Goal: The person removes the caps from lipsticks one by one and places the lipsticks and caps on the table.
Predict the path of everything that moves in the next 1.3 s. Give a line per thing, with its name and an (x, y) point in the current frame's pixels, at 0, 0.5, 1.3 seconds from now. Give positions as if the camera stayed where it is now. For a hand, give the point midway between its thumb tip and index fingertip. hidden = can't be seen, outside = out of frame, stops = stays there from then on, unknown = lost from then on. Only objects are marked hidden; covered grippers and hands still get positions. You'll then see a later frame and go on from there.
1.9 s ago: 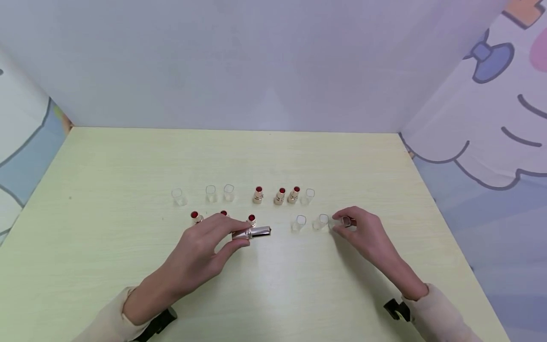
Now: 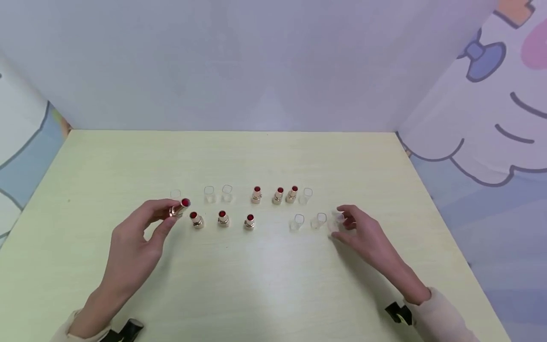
red lipstick in gold tube: (179, 207) (170, 212) (177, 219)
left hand: (174, 214) (164, 221) (174, 225)

